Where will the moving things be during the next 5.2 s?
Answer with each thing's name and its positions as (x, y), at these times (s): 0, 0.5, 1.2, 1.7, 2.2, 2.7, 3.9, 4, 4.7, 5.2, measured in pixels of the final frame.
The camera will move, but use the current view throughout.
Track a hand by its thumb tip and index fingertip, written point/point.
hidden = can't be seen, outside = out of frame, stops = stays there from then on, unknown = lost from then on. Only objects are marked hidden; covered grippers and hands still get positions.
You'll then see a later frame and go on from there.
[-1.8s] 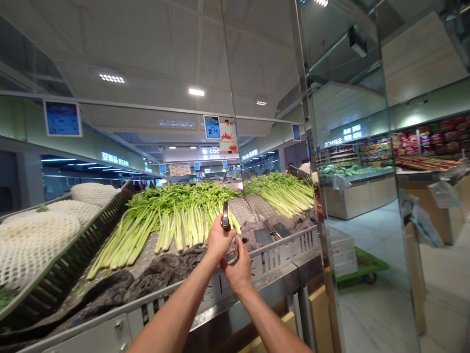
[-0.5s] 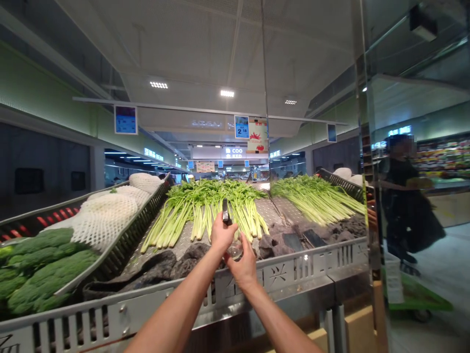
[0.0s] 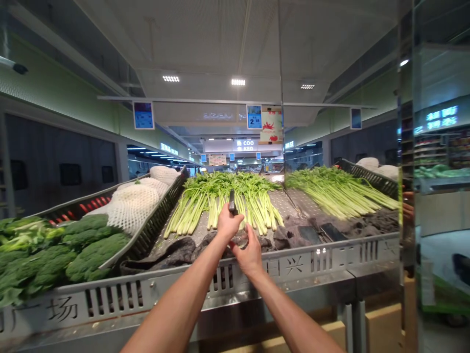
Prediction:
clear spray bottle with black nozzle: (237, 228) (219, 227) (198, 229) (186, 232) (208, 222) (221, 223) (238, 224) (239, 224) (271, 231) (286, 235)
left hand: (240, 216)/(237, 211) (221, 214)/(218, 210) (201, 215)/(197, 209) (191, 214)/(187, 209) (211, 207)/(208, 204) (225, 209)/(221, 206) (241, 211)/(237, 207) (242, 212)/(238, 208) (273, 219)/(270, 213) (288, 222)/(284, 215)
right hand: (232, 242)/(246, 222) (213, 240)/(227, 219) (189, 245)/(207, 221) (178, 246)/(198, 221) (200, 234)/(217, 214) (216, 237)/(231, 217) (233, 238)/(247, 219) (234, 238)/(249, 220) (267, 244)/(280, 226) (280, 247)/(293, 230)

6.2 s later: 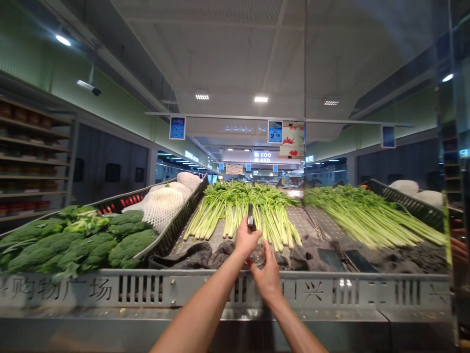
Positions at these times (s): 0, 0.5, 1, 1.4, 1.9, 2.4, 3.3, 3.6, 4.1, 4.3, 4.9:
clear spray bottle with black nozzle: (256, 245) (227, 246) (220, 244) (225, 243) (232, 244) (248, 237) (275, 249) (282, 245) (298, 255) (300, 248) (287, 245)
left hand: (258, 233)/(255, 226) (231, 232)/(227, 228) (224, 231)/(220, 228) (229, 228)/(225, 225) (236, 229)/(233, 224) (251, 225)/(247, 220) (277, 234)/(274, 226) (286, 232)/(282, 223) (300, 241)/(298, 233) (303, 236)/(299, 226) (289, 232)/(286, 224)
right hand: (251, 259)/(264, 241) (222, 260)/(236, 239) (216, 260)/(230, 238) (220, 258)/(234, 236) (227, 257)/(241, 236) (242, 250)/(256, 231) (269, 258)/(282, 242) (278, 256)/(291, 240) (290, 265)/(306, 250) (291, 261)/(308, 245) (279, 258)/(296, 241)

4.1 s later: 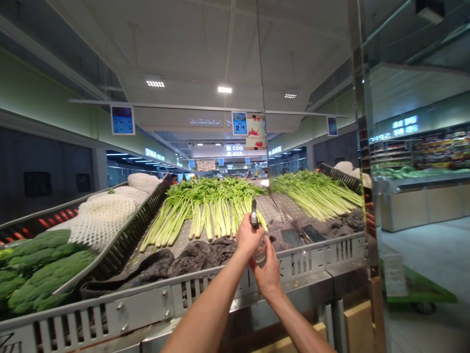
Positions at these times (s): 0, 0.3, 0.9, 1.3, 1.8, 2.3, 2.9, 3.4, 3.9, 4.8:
clear spray bottle with black nozzle: (258, 242) (258, 236) (247, 235) (238, 230) (214, 238) (198, 246) (166, 254) (178, 238) (207, 247) (210, 247)
left hand: (259, 229)/(257, 222) (260, 224)/(257, 215) (248, 222)/(245, 215) (239, 217)/(235, 211) (218, 223)/(214, 218) (201, 229)/(196, 224) (170, 235)/(164, 232) (183, 220)/(179, 216) (211, 236)/(206, 232) unknown
right hand: (251, 254)/(265, 236) (251, 249)/(266, 231) (239, 250)/(255, 229) (231, 244)/(246, 224) (210, 253)/(225, 230) (191, 262)/(209, 236) (161, 271)/(179, 241) (173, 252)/(191, 227) (200, 269)/(210, 243) (201, 267)/(214, 248)

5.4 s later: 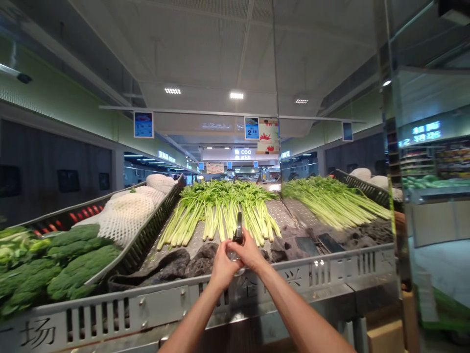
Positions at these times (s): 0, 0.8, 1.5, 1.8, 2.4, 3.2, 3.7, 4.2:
clear spray bottle with black nozzle: (235, 246) (258, 247) (259, 250) stops
left hand: (242, 258)/(232, 242) (264, 268)/(253, 241) (262, 268)/(257, 246) (263, 264)/(260, 248) (262, 262)/(259, 248) (259, 263)/(255, 242) stops
right hand: (233, 243)/(237, 230) (257, 232)/(256, 226) stops

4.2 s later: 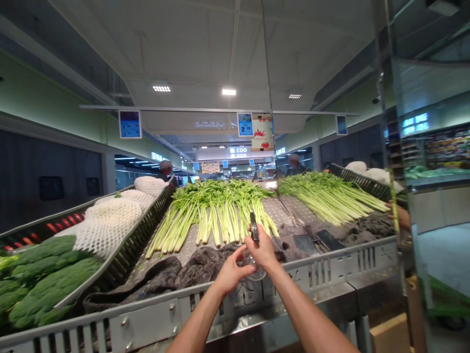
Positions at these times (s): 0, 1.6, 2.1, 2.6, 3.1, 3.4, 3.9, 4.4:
clear spray bottle with black nozzle: (253, 256) (260, 255) (252, 257) (251, 257) (252, 256) (252, 256) (266, 250) (271, 250)
right hand: (249, 237)/(249, 229) (254, 235)/(254, 230) (246, 237)/(246, 231) (245, 239)/(246, 230) (245, 239)/(246, 230) (246, 241)/(247, 230) (261, 231)/(261, 224) (266, 232)/(266, 223)

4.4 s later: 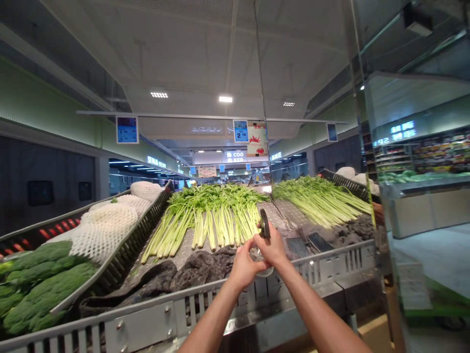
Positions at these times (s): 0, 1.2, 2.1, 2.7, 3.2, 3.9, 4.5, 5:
clear spray bottle with black nozzle: (262, 252) (265, 255) (240, 259) (241, 261) (240, 259) (240, 258) (231, 256) (220, 260)
left hand: (268, 266)/(259, 241) (269, 269)/(263, 246) (244, 274)/(237, 249) (246, 273)/(238, 248) (246, 272)/(237, 249) (245, 272)/(239, 250) (236, 269)/(228, 246) (225, 274)/(216, 247)
right hand: (258, 235)/(258, 227) (260, 238)/(261, 233) (236, 246)/(236, 234) (236, 246)/(237, 234) (236, 246)/(237, 234) (236, 245)/(237, 236) (225, 236)/(227, 231) (213, 241)/(215, 236)

